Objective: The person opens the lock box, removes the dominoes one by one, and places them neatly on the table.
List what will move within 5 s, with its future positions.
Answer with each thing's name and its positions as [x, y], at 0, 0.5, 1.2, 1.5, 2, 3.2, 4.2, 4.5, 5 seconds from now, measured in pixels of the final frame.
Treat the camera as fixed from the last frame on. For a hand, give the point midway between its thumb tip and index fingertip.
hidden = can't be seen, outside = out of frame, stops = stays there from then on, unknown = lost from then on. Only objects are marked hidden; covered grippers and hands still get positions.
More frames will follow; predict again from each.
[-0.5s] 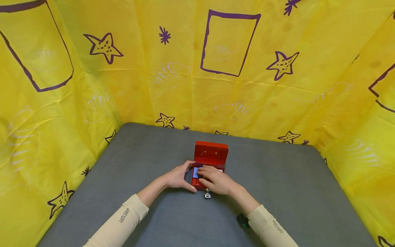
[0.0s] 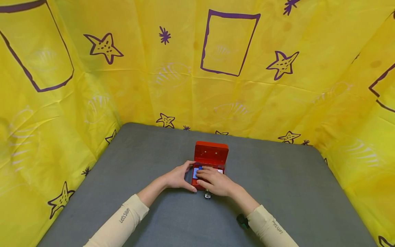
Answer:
light blue domino: [196, 174] [195, 176] [195, 177] [195, 177] [195, 177] [196, 176] [211, 172] [217, 172] [226, 173]
right hand: [195, 181] [194, 183] [194, 185] [195, 181] [193, 179] [194, 178] [208, 175] [214, 175] [224, 176]

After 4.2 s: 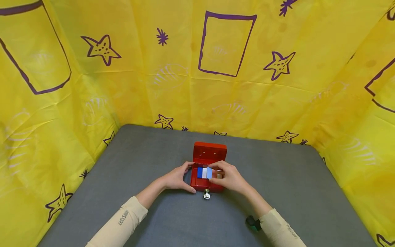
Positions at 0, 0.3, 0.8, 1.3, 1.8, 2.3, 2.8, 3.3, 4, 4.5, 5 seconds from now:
light blue domino: [209, 173] [215, 172] [225, 173] [229, 177] [228, 181] stops
right hand: [207, 175] [213, 175] [223, 176] [227, 179] [226, 183] [226, 185] [226, 185] [226, 185] [227, 180] [224, 175] [217, 174]

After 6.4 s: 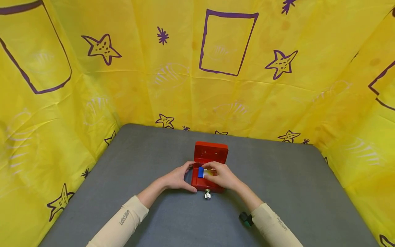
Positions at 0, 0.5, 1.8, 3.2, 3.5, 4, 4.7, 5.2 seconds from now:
right hand: [201, 173] [199, 174] [195, 179] [193, 177] [192, 178] [193, 178] [194, 178] [196, 178]

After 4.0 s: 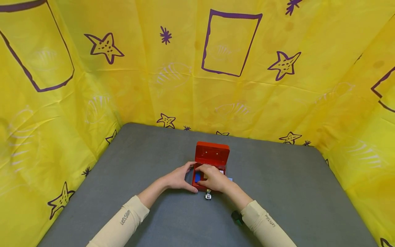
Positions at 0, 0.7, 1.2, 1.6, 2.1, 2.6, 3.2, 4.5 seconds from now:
dark blue domino: [198, 177] [199, 177] [201, 177] [203, 177] [208, 175] [215, 175] [225, 176] [238, 183]
right hand: [194, 178] [195, 178] [197, 178] [200, 178] [205, 177] [212, 176] [223, 176] [235, 184]

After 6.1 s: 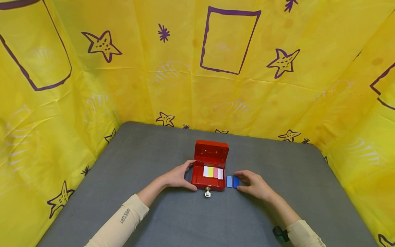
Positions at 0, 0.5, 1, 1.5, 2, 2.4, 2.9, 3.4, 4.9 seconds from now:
right hand: [234, 183] [234, 180] [233, 178] [228, 174] [222, 172] [216, 172] [210, 172] [206, 173] [199, 178]

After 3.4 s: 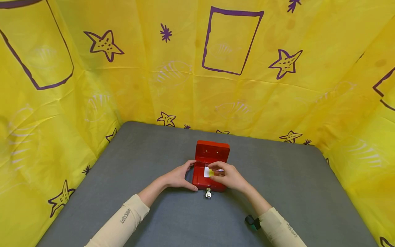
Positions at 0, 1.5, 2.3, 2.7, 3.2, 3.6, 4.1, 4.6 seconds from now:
white domino: [207, 172] [204, 174] [200, 176] [199, 176] [199, 176] [199, 176] [200, 175] [204, 176]
right hand: [207, 174] [200, 178] [196, 180] [195, 179] [196, 176] [195, 177] [196, 177] [200, 177]

